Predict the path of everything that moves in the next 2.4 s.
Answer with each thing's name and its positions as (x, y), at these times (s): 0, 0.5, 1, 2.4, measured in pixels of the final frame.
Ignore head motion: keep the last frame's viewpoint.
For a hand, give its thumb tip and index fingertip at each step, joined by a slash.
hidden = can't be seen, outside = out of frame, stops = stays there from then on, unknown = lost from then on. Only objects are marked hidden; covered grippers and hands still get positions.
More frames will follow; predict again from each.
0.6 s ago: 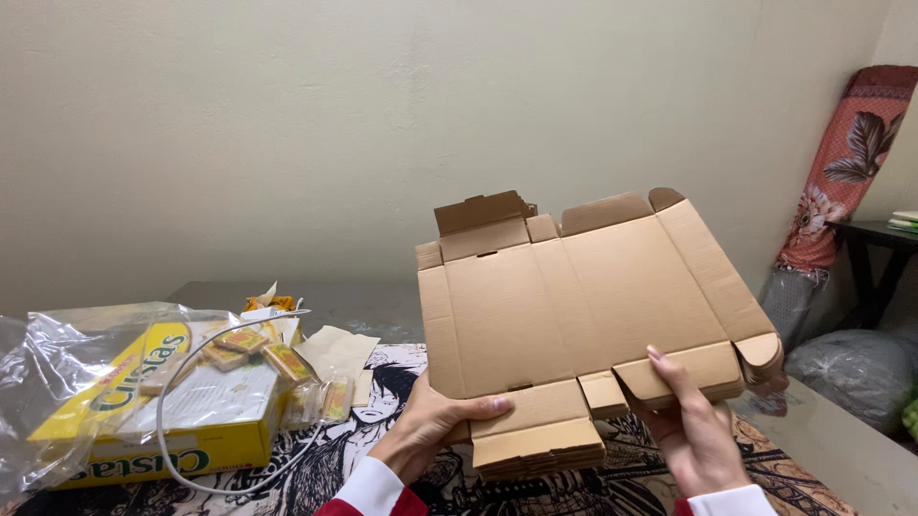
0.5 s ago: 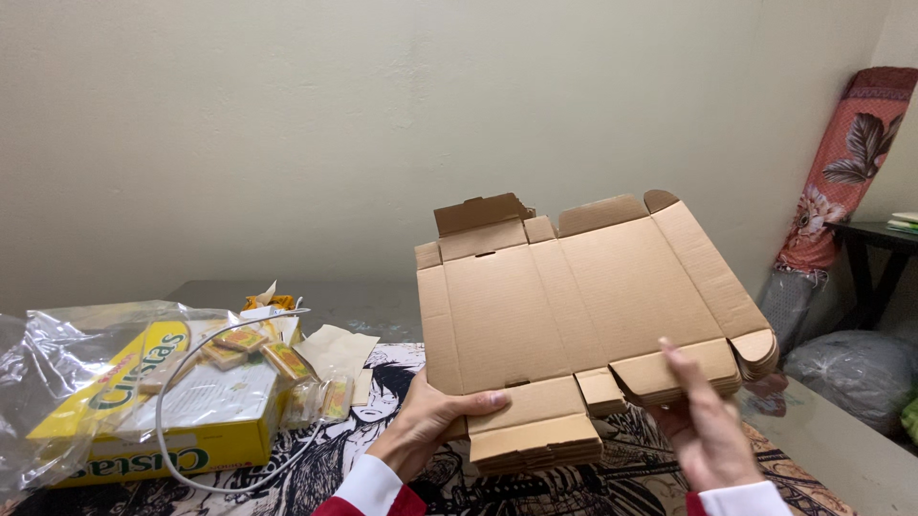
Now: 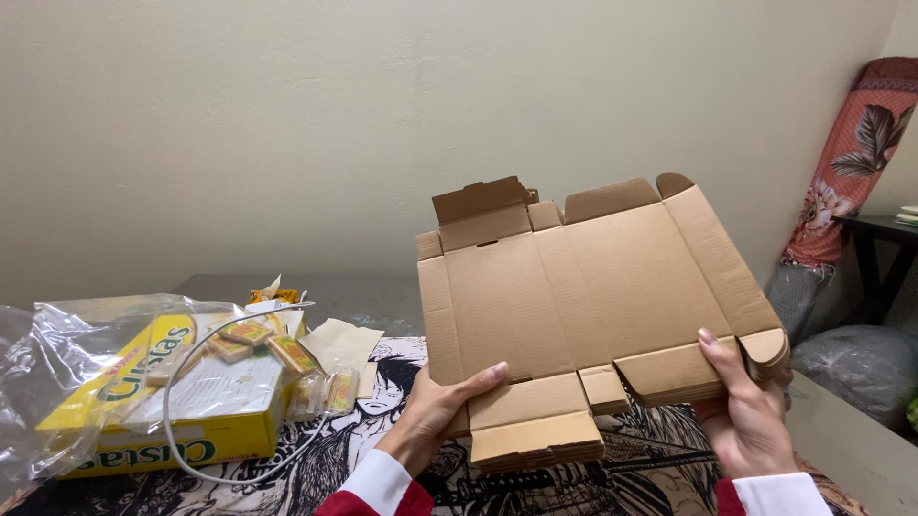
stack of flat brown cardboard box blanks: (588, 305) (610, 284) (676, 420) (577, 419)
left hand: (503, 378)/(486, 354) (525, 373)/(492, 319) (546, 424)/(570, 427) (453, 395)/(473, 387)
right hand: (703, 344)/(733, 332) (714, 349)/(679, 331) (733, 423)/(693, 417) (692, 395)/(682, 391)

